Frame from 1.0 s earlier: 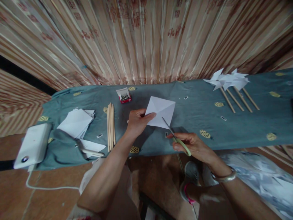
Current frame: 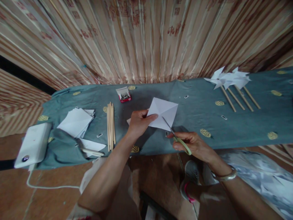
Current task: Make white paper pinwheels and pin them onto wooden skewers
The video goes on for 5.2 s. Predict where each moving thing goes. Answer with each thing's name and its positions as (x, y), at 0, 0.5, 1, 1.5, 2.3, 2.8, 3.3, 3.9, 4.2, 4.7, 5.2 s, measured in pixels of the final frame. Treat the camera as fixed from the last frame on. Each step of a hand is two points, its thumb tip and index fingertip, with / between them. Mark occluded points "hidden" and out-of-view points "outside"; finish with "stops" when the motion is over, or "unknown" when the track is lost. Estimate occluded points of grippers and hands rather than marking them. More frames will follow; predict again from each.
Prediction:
creased white paper square: (163, 114) (163, 115) (162, 114) (162, 114) (170, 124) (175, 128) (176, 114) (164, 115) (163, 113) (156, 106) (157, 108)
green-handled scissors: (175, 136) (175, 135) (175, 135) (175, 135) (202, 117) (198, 117) (205, 108) (185, 115) (184, 117) (170, 138) (170, 137)
left hand: (159, 116)/(157, 117) (159, 117)/(157, 118) (159, 116)/(157, 118) (159, 116)/(157, 117) (166, 125)/(163, 127) (171, 121)/(167, 126) (185, 136)/(176, 121) (170, 119)/(165, 122) (166, 117)/(161, 117) (159, 110)/(156, 110) (160, 112)/(158, 113)
right hand: (171, 147)/(167, 139) (171, 146)/(167, 139) (171, 147)/(167, 140) (171, 146)/(167, 140) (191, 126)/(191, 118) (185, 126)/(187, 120) (186, 116)/(192, 111) (172, 122)/(177, 116) (172, 123)/(174, 119) (166, 146)/(162, 143) (166, 145)/(163, 143)

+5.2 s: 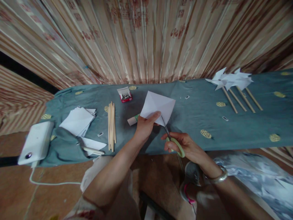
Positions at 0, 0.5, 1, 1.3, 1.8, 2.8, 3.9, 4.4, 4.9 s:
left hand: (160, 112)/(158, 113) (161, 112)/(158, 113) (160, 112)/(157, 112) (160, 113)/(157, 112) (158, 116)/(157, 117) (159, 118)/(157, 121) stops

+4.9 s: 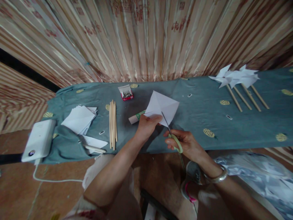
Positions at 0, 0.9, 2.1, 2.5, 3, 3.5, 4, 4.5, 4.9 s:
creased white paper square: (162, 108) (161, 109) (175, 124) (178, 114) (160, 105) stops
green-handled scissors: (171, 133) (169, 135) (195, 114) (202, 111) (183, 121) (175, 131) stops
left hand: (162, 117)/(160, 120) (161, 111)/(159, 111) (176, 126)/(171, 125) (179, 120)/(177, 127) (157, 105)/(157, 105) (155, 103)/(157, 105) (156, 105)/(159, 106) stops
right hand: (164, 140)/(165, 138) (163, 145)/(164, 141) (181, 122)/(185, 117) (187, 113)/(189, 113) (179, 123)/(173, 123) (173, 140)/(168, 137) (172, 141)/(168, 139) (172, 142)/(168, 139) (169, 142)/(167, 138)

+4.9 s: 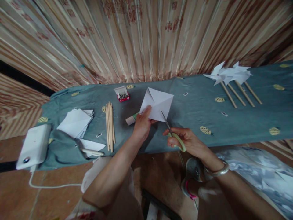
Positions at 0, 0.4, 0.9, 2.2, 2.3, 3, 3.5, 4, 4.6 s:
creased white paper square: (157, 105) (156, 104) (158, 106) (159, 107) (159, 107) (159, 107) (152, 102) (160, 108) (172, 122)
green-handled scissors: (171, 131) (170, 131) (171, 131) (170, 129) (170, 130) (170, 130) (173, 132) (190, 118) (197, 113)
left hand: (152, 106)/(154, 107) (150, 106)/(154, 107) (152, 107)/(155, 109) (153, 108)/(156, 111) (153, 108)/(156, 111) (154, 107)/(156, 112) (148, 103)/(148, 103) (157, 107)/(156, 108) (167, 119)/(165, 123)
right hand: (166, 142)/(165, 138) (166, 142)/(164, 137) (165, 140)/(164, 137) (164, 139)/(164, 137) (164, 139)/(164, 137) (164, 139)/(164, 137) (169, 142)/(169, 139) (184, 124)/(181, 123) (183, 120)/(186, 117)

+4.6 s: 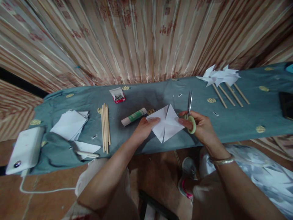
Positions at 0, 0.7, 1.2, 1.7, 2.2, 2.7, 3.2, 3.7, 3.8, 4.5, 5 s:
creased white paper square: (166, 123) (166, 115) (156, 109) (149, 104) (152, 106) (152, 105) (152, 105) (152, 105) (152, 105) (152, 105) (154, 108)
green-handled scissors: (189, 114) (186, 113) (177, 117) (166, 131) stops
left hand: (161, 120)/(160, 124) (168, 122)/(166, 119) (158, 117)/(156, 115) (152, 112)/(148, 116) (155, 114)/(150, 118) (155, 114)/(150, 117) (154, 114)/(150, 118) (154, 114)/(150, 117) (154, 114)/(150, 116) (154, 114)/(151, 115) (155, 116)/(151, 120)
right hand: (176, 121)/(179, 118) (172, 119)/(177, 116) (168, 121)/(169, 122) (161, 141)/(161, 140) (161, 141)/(162, 140) stops

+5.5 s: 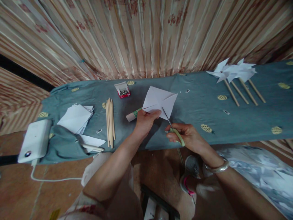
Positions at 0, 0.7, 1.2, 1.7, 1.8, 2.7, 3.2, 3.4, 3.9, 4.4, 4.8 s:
creased white paper square: (160, 103) (162, 105) (162, 104) (161, 104) (161, 104) (160, 103) (157, 104) (164, 110) (168, 120) stops
green-handled scissors: (172, 126) (172, 126) (172, 126) (172, 125) (171, 125) (171, 127) (186, 131) (194, 122) (198, 117) (196, 118) (196, 119)
left hand: (162, 112)/(157, 116) (164, 113)/(158, 119) (163, 113)/(158, 118) (162, 113)/(158, 117) (162, 113)/(158, 117) (162, 112)/(158, 116) (159, 112)/(156, 114) (162, 119)/(161, 120) (163, 124)/(162, 111) (137, 115)/(137, 110) (135, 117)/(135, 111)
right hand: (165, 136)/(166, 133) (165, 136)/(166, 132) (165, 135)/(166, 132) (164, 136)/(166, 132) (164, 135)/(166, 133) (164, 137)/(166, 133) (181, 138)/(182, 131) (195, 130)/(198, 122) (202, 123)/(205, 121) (199, 124)/(205, 123) (197, 117)/(202, 114)

